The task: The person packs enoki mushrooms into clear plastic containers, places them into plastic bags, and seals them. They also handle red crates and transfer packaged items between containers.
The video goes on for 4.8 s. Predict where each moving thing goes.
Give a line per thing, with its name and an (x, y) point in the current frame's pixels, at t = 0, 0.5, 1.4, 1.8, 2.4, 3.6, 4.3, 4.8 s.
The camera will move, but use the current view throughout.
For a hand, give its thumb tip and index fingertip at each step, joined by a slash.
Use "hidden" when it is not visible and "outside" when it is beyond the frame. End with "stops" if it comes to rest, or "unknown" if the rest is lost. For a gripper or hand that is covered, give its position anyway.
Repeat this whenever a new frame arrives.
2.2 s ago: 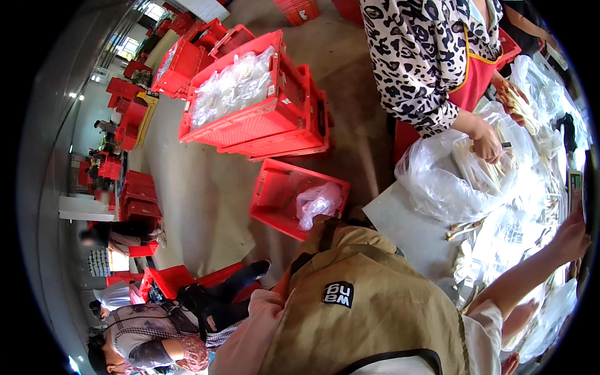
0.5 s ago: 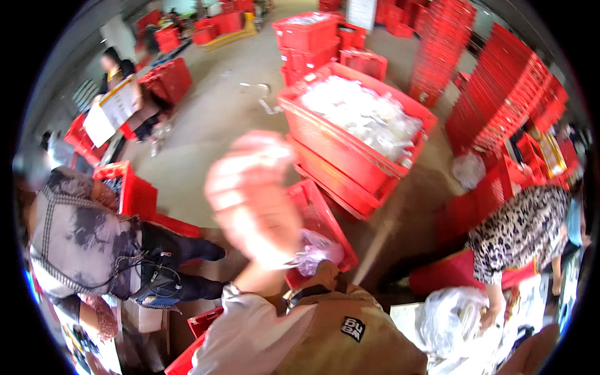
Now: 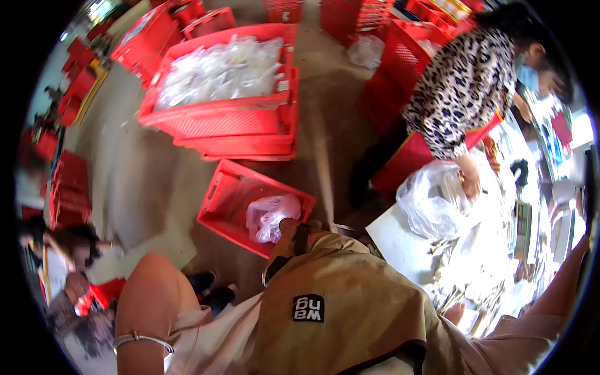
clear plastic container: hidden hidden hidden hidden hidden hidden (441, 193) (433, 210)
clear plastic lid: hidden hidden hidden hidden hidden hidden (442, 192) (434, 209)
bunch of white mushrooms: hidden hidden hidden hidden hidden hidden (442, 192) (433, 208)
open clear container of mushrooms: (454, 190) (454, 190) (454, 190) (454, 190) (454, 190) (454, 190) (466, 194) (465, 199)
right hand: (440, 255)/(440, 251) (508, 266)/(508, 260) (374, 301)/(362, 298) (394, 309)/(382, 302) (481, 242)/(491, 246) (454, 244)/(451, 243) (466, 215)/(464, 211) (466, 229)/(468, 227)

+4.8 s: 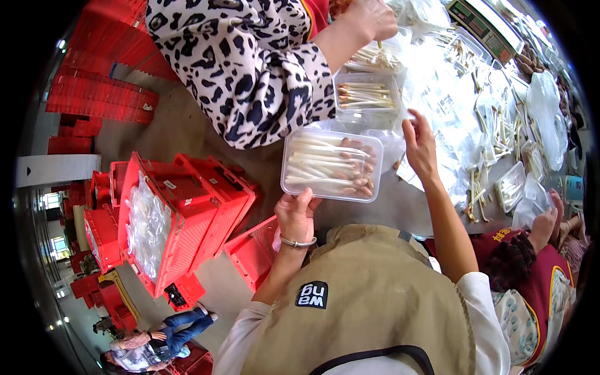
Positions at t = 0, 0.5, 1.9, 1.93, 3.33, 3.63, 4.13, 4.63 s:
clear plastic container: (332, 167) (362, 217) (374, 251) (374, 250) (369, 253) (370, 254) (361, 257) (345, 247)
clear plastic lid: (332, 165) (362, 215) (371, 250) (371, 249) (367, 252) (368, 253) (359, 256) (344, 246)
bunch of white mushrooms: (330, 165) (362, 217) (373, 251) (373, 251) (370, 254) (371, 255) (362, 258) (346, 248)
left hand: (307, 189)/(305, 180) (326, 163)/(369, 162) (370, 199)/(395, 192) (370, 200)/(395, 193) (355, 206)/(387, 204) (350, 212)/(381, 211) (336, 211)/(369, 214) (303, 238)/(350, 234)
right hand: (403, 122)/(408, 111) (389, 229)/(385, 221) (368, 236)/(356, 236) (369, 237)/(357, 237) (362, 245)/(352, 239) (368, 236)/(362, 230) (356, 236)/(350, 232) (373, 210)/(371, 204)

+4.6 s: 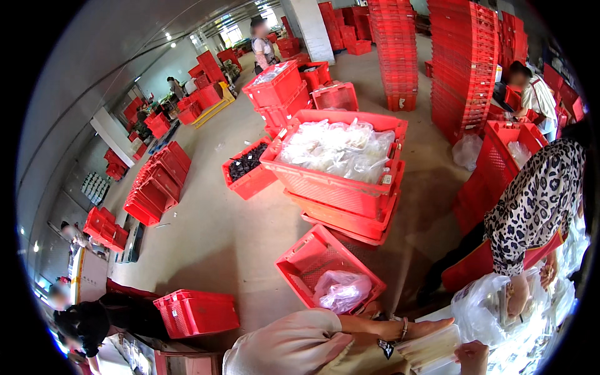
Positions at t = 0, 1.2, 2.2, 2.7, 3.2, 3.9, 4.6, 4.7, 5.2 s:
clear plastic container: (431, 349) (441, 336) (439, 337) (427, 364) (423, 371) (420, 364) (422, 363) (423, 362) (443, 343)
clear plastic lid: (431, 348) (443, 334) (440, 338) (423, 363) (420, 368) (432, 365) (439, 364) (440, 363) outside
bunch of white mushrooms: (430, 350) (440, 337) (436, 339) (424, 364) (421, 371) (416, 365) (418, 364) (419, 363) (443, 343)
left hand: (451, 320)/(454, 347) (460, 312)/(465, 332) (452, 307)/(462, 324) (451, 339)/(448, 362) (448, 344)/(442, 369) (449, 338)/(441, 367) (451, 346)/(442, 372) (451, 346)/(442, 371) (461, 318)/(468, 335)
right hand: (458, 352)/(459, 349) (468, 346)/(470, 342) (469, 341)/(468, 338) outside/(455, 368) outside (455, 370)/(457, 358) (452, 372)/(456, 356) (453, 372)/(455, 356) outside/(427, 372)

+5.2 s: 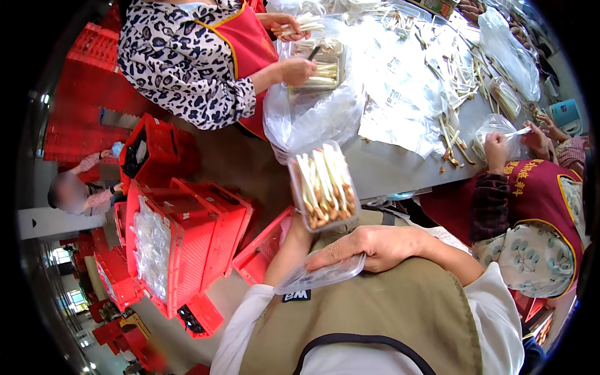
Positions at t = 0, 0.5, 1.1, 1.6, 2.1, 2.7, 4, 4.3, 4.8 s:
clear plastic container: (323, 187) (313, 196) (341, 183) (343, 188) (348, 182) (340, 193) (326, 198) (327, 191) (364, 177)
clear plastic lid: (321, 274) (386, 124) (397, 124) stops
bunch of white mushrooms: (323, 187) (310, 196) (340, 181) (345, 183) (343, 179) (340, 189) (319, 196) (318, 196) (309, 192)
left hand: (295, 164)/(324, 150) (271, 176)/(301, 158) (284, 169)/(289, 163) (339, 178)/(330, 170) (318, 168)/(349, 161) (337, 191)/(347, 169) (314, 196)/(331, 178) (307, 194)/(329, 179) (294, 188)/(315, 172)
right hand: (351, 263)/(315, 257) (382, 173)/(381, 141) (363, 172)/(349, 170) (363, 185)/(355, 174) (344, 203)/(350, 168) (341, 222)/(341, 180) (330, 222)/(329, 178) (343, 201)/(343, 168) (391, 160)/(365, 170)

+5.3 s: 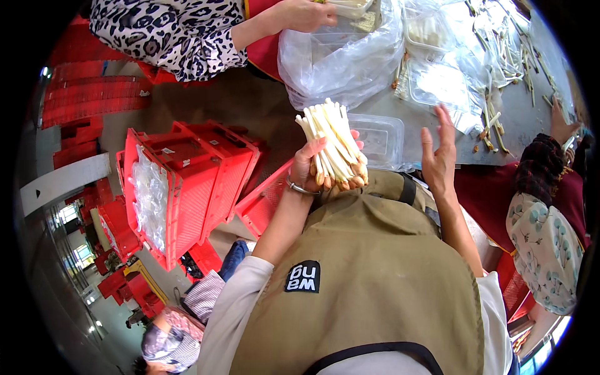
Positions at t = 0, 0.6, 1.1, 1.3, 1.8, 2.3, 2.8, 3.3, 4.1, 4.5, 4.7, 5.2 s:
bunch of white mushrooms: (333, 145) (355, 147) (357, 145) (355, 146) (358, 152) (360, 156) (364, 154) (363, 152) (357, 141) (358, 141) (355, 142) (345, 143)
smaller bunch of white mushrooms: hidden hidden hidden hidden hidden (408, 152) (417, 156) (419, 154) (439, 110) (406, 143) (404, 146) (400, 147)
left hand: (322, 138)/(345, 123) (346, 141)/(351, 128) (344, 135)/(350, 124) (345, 140)/(351, 125) (352, 150)/(358, 133) (360, 149)/(374, 133) (368, 148)/(377, 136) (359, 142)/(378, 132) (358, 123)/(374, 126) (358, 122)/(374, 124) (356, 126)/(373, 125) (353, 131)/(359, 126)
right hand: (419, 130)/(429, 110) (384, 134)/(364, 128) (385, 130)/(365, 125) (380, 138)/(363, 129) (374, 153)/(368, 141) (394, 151)/(388, 143) (403, 155)/(402, 150) (407, 152)/(404, 147) (430, 113)/(430, 108) (407, 143)/(390, 131) (410, 150)/(388, 131) (405, 150)/(381, 131)

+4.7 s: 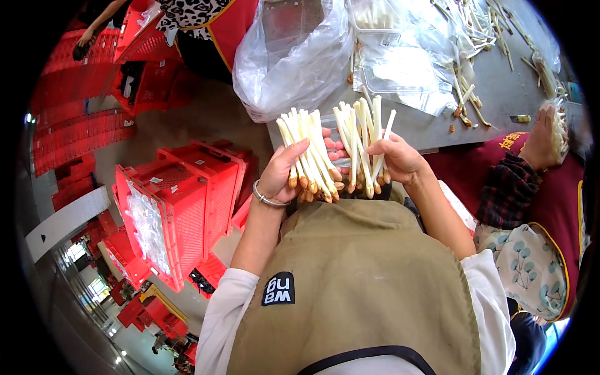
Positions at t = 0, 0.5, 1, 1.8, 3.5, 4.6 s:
smaller bunch of white mushrooms: (363, 145) (358, 148) (358, 149) (365, 146) (412, 123) (361, 150)
left hand: (305, 137)/(326, 131) (303, 144)/(313, 134) (343, 165)/(336, 139) (337, 168)/(336, 143) (316, 164)/(319, 151) (317, 172)/(315, 149)
right hand: (369, 150)/(345, 132) (362, 151)/(337, 135) (348, 158)/(338, 148) (353, 148)/(345, 138) (407, 94)/(395, 90) (355, 143)/(341, 139)

